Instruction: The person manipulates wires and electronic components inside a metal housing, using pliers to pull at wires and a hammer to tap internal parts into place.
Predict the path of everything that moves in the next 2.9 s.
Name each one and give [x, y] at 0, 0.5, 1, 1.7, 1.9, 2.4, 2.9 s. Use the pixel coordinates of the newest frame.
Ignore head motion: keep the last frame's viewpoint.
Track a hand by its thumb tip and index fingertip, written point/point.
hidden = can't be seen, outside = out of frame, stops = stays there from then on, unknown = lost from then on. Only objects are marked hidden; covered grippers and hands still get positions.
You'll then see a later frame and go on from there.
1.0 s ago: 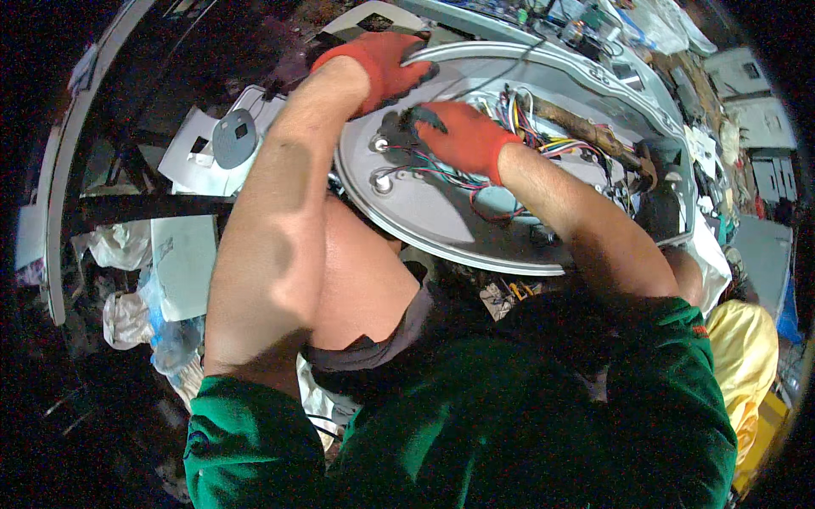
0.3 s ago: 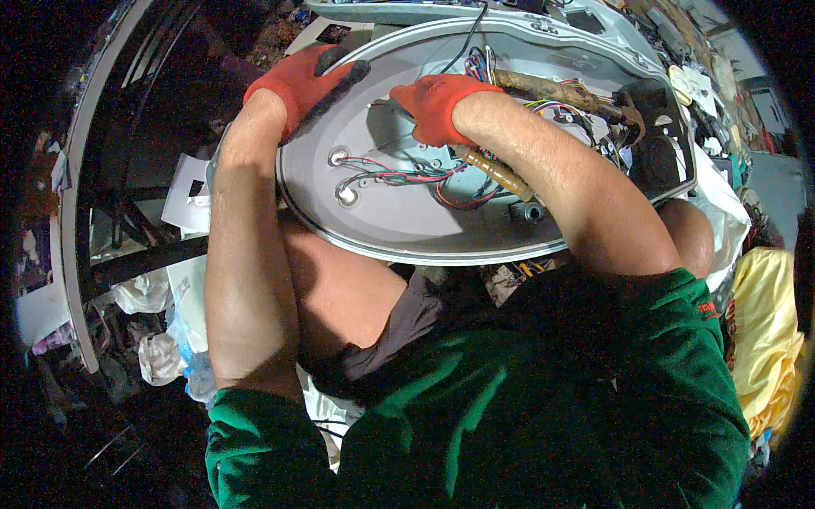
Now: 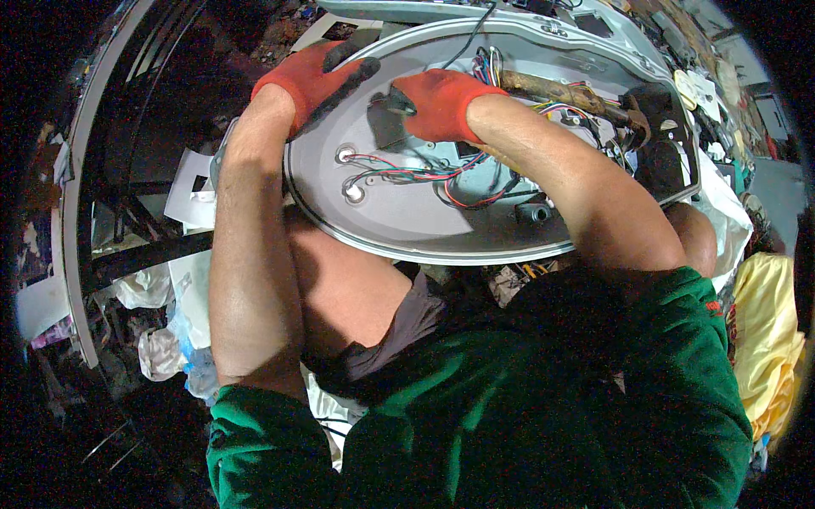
bundle of multicolored wires: [463, 169] [481, 113] stops
right hand: [415, 124]/[402, 102] [385, 145]/[369, 140] [365, 149]/[358, 143] [384, 147]/[371, 143] [377, 148]/[364, 142] [384, 148]/[372, 143] [369, 144]/[359, 136]

